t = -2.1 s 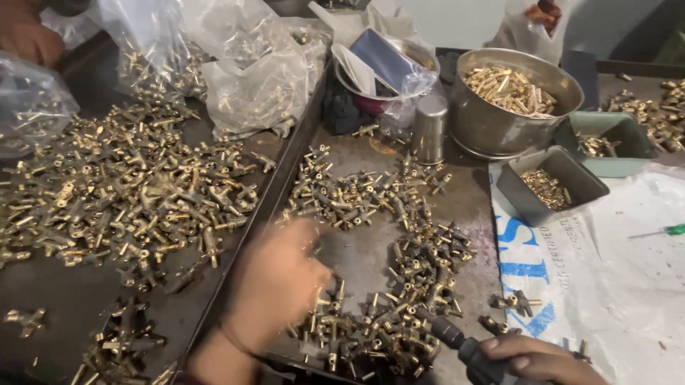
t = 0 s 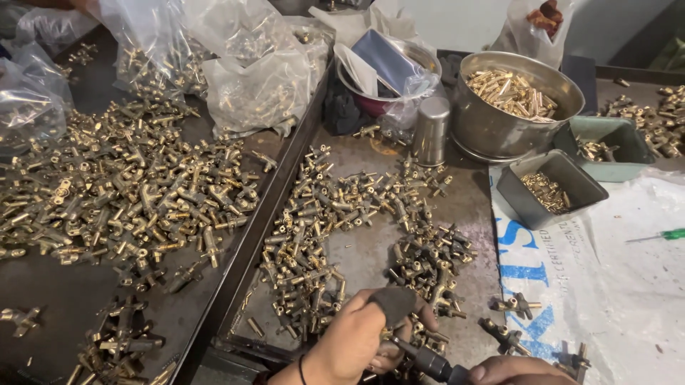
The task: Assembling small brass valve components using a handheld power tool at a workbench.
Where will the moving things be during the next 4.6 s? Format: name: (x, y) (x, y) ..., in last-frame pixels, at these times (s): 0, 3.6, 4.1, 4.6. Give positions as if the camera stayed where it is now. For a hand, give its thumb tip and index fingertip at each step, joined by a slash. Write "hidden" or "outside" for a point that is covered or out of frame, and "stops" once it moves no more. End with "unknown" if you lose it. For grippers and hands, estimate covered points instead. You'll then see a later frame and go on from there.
handheld power tool: (456, 373) (460, 360) hidden hidden
handful of brass valves: hidden (384, 315) (391, 318) (393, 328)
left hand: (406, 297)/(426, 325) (386, 278)/(387, 298) (388, 277)/(405, 306) (392, 285)/(410, 308)
right hand: outside (521, 380)/(499, 364) unknown

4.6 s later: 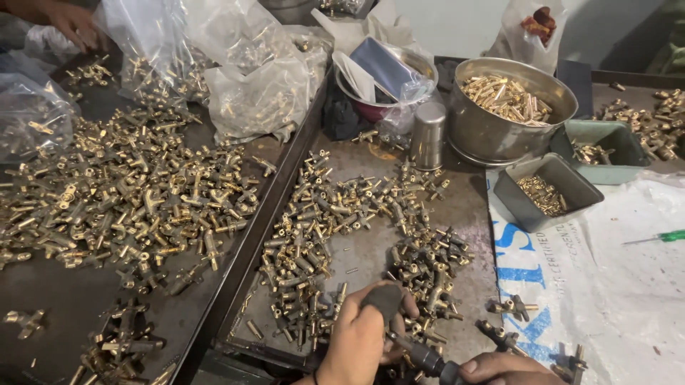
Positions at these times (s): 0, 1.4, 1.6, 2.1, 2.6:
left hand: (390, 289)/(408, 311) (386, 291)/(394, 302) (386, 284)/(401, 316) (388, 282)/(403, 313) (376, 291)/(388, 304)

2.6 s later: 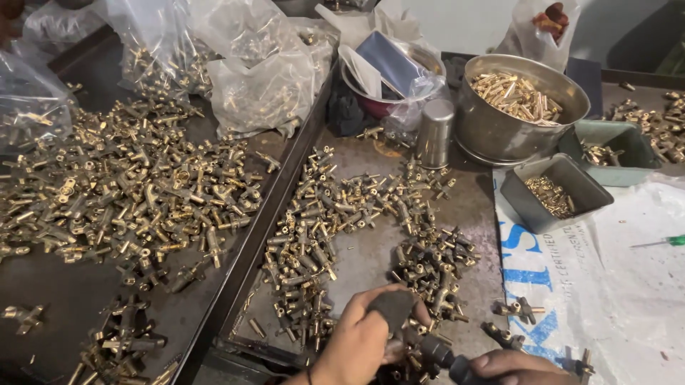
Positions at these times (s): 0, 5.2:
left hand: (384, 291)/(395, 306) (417, 307)/(430, 336)

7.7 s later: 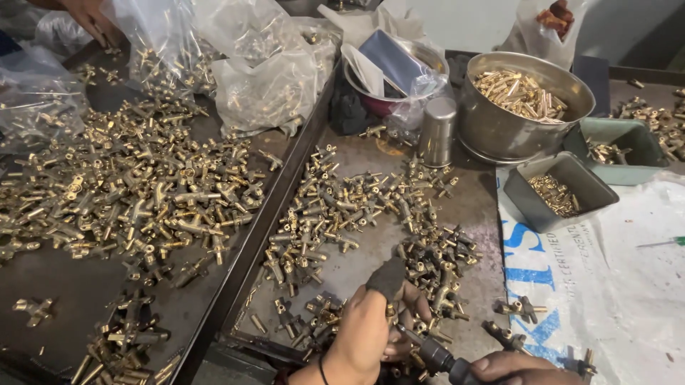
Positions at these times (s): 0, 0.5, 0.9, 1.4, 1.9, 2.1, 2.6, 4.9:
handheld power tool: (460, 370) (480, 364) (478, 363) (456, 363) (454, 367) (453, 367) (460, 366) (435, 369)
handful of brass valves: hidden hidden hidden hidden (339, 259) (333, 241) (390, 309) hidden
left hand: (392, 271)/(416, 310) (396, 279)/(420, 296) (333, 261)/(354, 255) (346, 243)/(333, 234) (332, 279)/(346, 250) (328, 247)/(338, 220) (388, 276)/(413, 301) (347, 264)/(346, 259)
right hand: (555, 380)/(532, 367) (564, 382)/(532, 360) (559, 382)/(526, 355) (515, 380)/(497, 366) outside/(488, 368) outside/(489, 367) outside/(504, 371) (494, 381)/(472, 381)

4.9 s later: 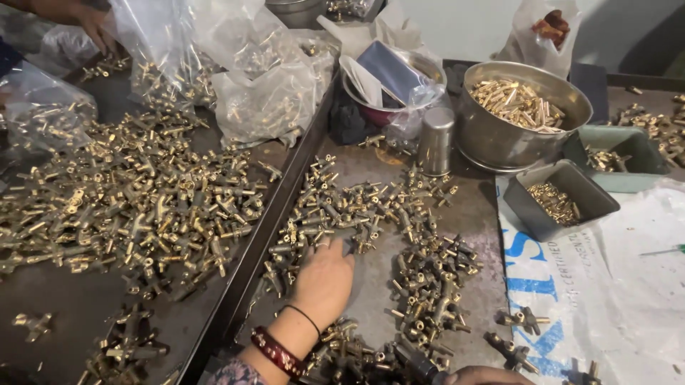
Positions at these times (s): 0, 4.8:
handheld power tool: (433, 373) outside
left hand: (344, 269)/(343, 264) (424, 291)/(441, 301)
right hand: (493, 384)/outside outside

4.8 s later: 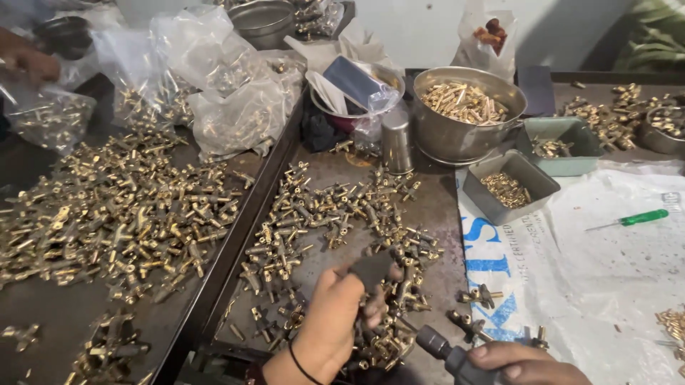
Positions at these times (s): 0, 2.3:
handheld power tool: (462, 364) (443, 375)
left hand: (387, 274)/(404, 282) (391, 283)/(407, 305)
right hand: outside/(498, 364) outside

